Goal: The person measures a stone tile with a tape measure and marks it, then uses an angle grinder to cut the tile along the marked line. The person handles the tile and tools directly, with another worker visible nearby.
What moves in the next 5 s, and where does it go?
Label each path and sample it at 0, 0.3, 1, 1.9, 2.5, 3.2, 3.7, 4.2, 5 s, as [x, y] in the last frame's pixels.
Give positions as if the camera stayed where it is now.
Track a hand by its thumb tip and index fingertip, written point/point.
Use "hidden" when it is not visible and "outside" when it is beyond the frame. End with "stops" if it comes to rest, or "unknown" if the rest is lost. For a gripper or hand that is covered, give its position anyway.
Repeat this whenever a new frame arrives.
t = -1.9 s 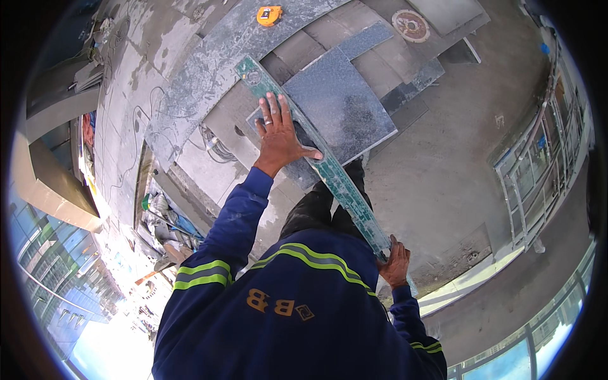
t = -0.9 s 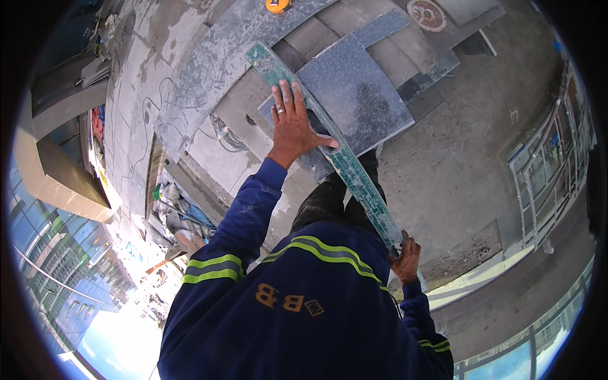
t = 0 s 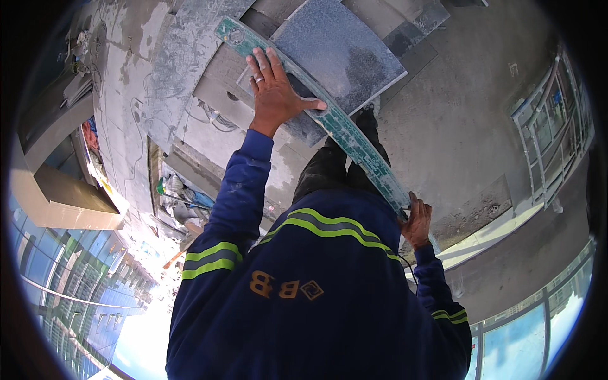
green spirit level: [334, 123] [333, 124] [337, 122] [339, 126] [343, 113] [346, 108] [349, 121] [346, 118] [340, 111]
round cutting disc: hidden hidden hidden outside outside [374, 74] [479, 204] [480, 204] [351, 158]
right hand: [398, 215]/[412, 192] [396, 217]/[409, 195] [398, 213]/[412, 191] outside outside [414, 43]/[412, 34] [471, 154]/[474, 145] [466, 153]/[467, 144] [361, 106]/[370, 91]

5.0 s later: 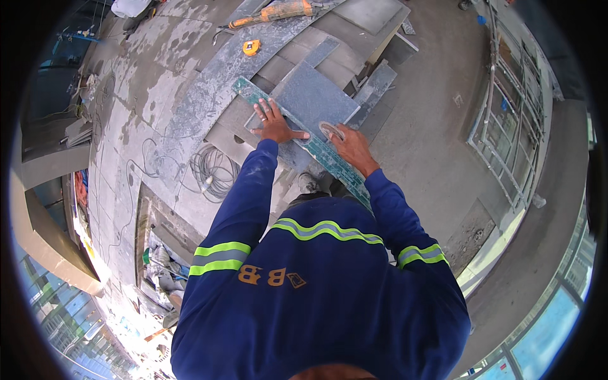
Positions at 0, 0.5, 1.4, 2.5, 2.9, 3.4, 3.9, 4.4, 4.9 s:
green spirit level: [318, 150] [315, 149] [311, 148] [313, 147] [318, 156] [318, 152] [327, 162] [376, 68] outside
round cutting disc: [331, 131] [319, 128] [287, 109] [266, 86] [301, 119] [350, 139] [358, 166] [415, 75] outside
left hand: [310, 139]/[270, 101] [312, 142]/[272, 103] [310, 144]/[273, 106] [314, 144]/[277, 104] [311, 145]/[273, 105] [310, 142]/[272, 102] [309, 133]/[273, 98] [234, 188]/[232, 190] [349, 139]/[319, 128]
right hand: [333, 135]/[338, 128] [319, 137]/[321, 132] [292, 120]/[293, 114] [275, 97]/[280, 94] [308, 131]/[310, 127] [353, 147]/[354, 143] [360, 163]/[363, 162] [420, 74]/[421, 75] outside/[411, 8]

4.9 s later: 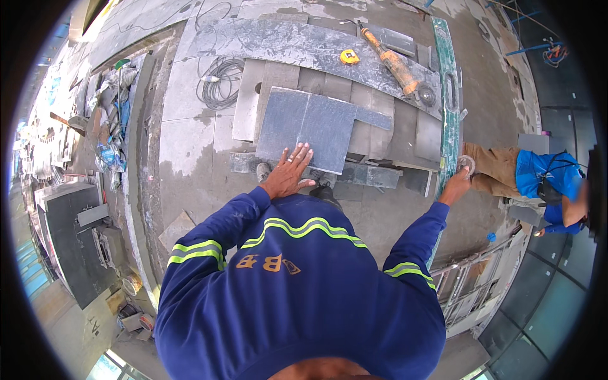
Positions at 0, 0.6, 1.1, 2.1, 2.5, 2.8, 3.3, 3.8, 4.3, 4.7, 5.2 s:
green spirit level: [450, 142] [461, 184] [459, 154] [465, 101] [462, 122] stops
round cutting disc: [465, 165] [471, 206] [472, 181] [438, 110] stops
metal try square: [455, 121] [455, 121] [455, 121] [455, 121] [455, 122] [457, 123] [457, 120] [481, 122] [405, 108] stops
left hand: [311, 180]/[307, 150] [296, 80]/[280, 62] [348, 171]/[351, 151] [282, 193]/[285, 197] [285, 194]/[284, 200] [287, 206]/[287, 212] [288, 218]/[288, 222] [294, 213]/[294, 217] [295, 210]/[294, 216] [293, 221]/[293, 226] [278, 205]/[279, 209]
right hand: [466, 167]/[460, 174] [472, 210]/[462, 216] [473, 182]/[466, 189] [421, 120]/[436, 112] [441, 126]/[450, 130] [445, 122]/[448, 130] [450, 122]/[447, 124] [472, 129]/[471, 128] [412, 114]/[410, 114] [417, 108]/[422, 102] [419, 139]/[441, 140]

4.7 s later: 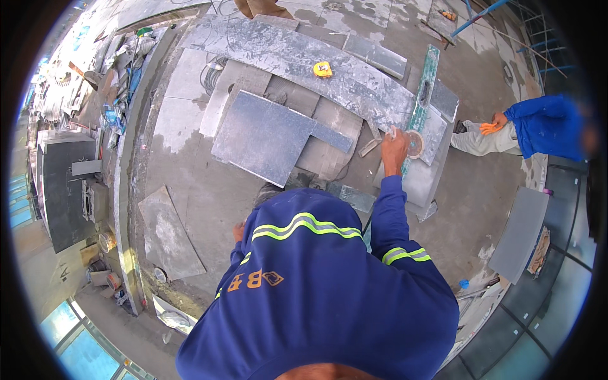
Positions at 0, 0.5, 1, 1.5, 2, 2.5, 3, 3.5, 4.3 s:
left hand: [246, 218]/[247, 223] [235, 199]/[237, 203] [227, 182]/[231, 187] [241, 187]/[242, 190] [233, 191]/[233, 194] [224, 192]/[223, 193] [221, 196]/[221, 197] [218, 190]/[221, 193] [220, 213]/[225, 216]
right hand: [392, 137]/[399, 131] [388, 169]/[415, 177] [377, 166]/[400, 171] [378, 164]/[401, 169] [392, 172]/[404, 181] [362, 220]/[358, 223] [367, 210]/[366, 211] [398, 218]/[396, 216] [365, 168]/[365, 166]

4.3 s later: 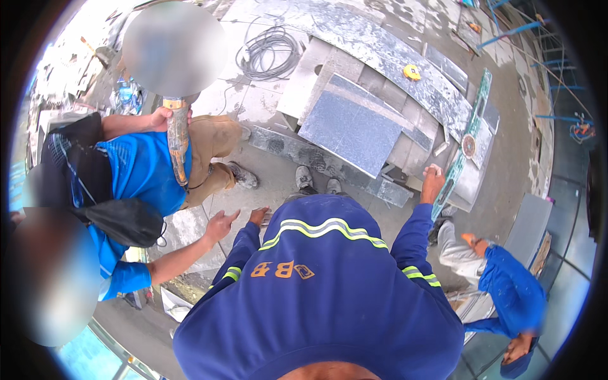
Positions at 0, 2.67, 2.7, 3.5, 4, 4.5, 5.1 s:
yellow tape measure: [411, 72] [411, 72] [411, 72] [361, 162] [334, 148] [326, 168] [392, 145]
left hand: [269, 204]/[272, 208] [267, 175]/[271, 177] [268, 172]/[272, 174] [329, 150]/[334, 150] [319, 139]/[330, 139] [320, 164]/[319, 164] [319, 83]/[312, 84]
right hand: [432, 167]/[430, 165] [393, 97]/[402, 86] [399, 92]/[409, 83] [357, 171]/[353, 153] [324, 158]/[326, 138] [326, 170]/[322, 164] [388, 144]/[389, 145]

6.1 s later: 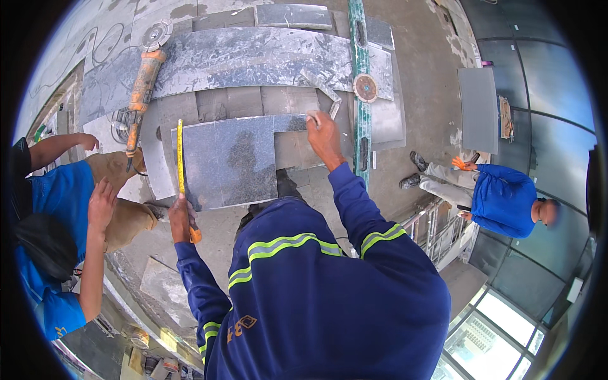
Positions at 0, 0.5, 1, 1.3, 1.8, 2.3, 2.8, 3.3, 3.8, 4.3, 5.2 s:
round cutting disc: [366, 87] [372, 83] [229, 78] [167, 128] [170, 126] [169, 126] [171, 126] [165, 140] [165, 140] [166, 143] [284, 87]
yellow tape measure: [194, 235] [205, 229] [201, 229] [206, 229] [211, 232] [211, 232] [212, 232] [211, 239] [218, 235] [221, 236] [260, 223]
left hand: [181, 190]/[189, 205] [188, 193]/[198, 206] [194, 197]/[199, 212] [193, 198]/[203, 215] [191, 198]/[203, 215] [191, 198]/[203, 215] [192, 197]/[203, 214] [209, 193]/[214, 205] [212, 191]/[216, 204] [215, 192]/[219, 204] [243, 184]/[255, 197]
right hand: [310, 118]/[310, 113] [365, 84]/[378, 91] [222, 72]/[224, 65] [160, 128]/[162, 121] [162, 126]/[163, 124] [161, 125]/[162, 122] [163, 126]/[164, 124] [161, 140]/[159, 132] [166, 142]/[163, 134] [168, 144]/[169, 138] [279, 92]/[282, 74]

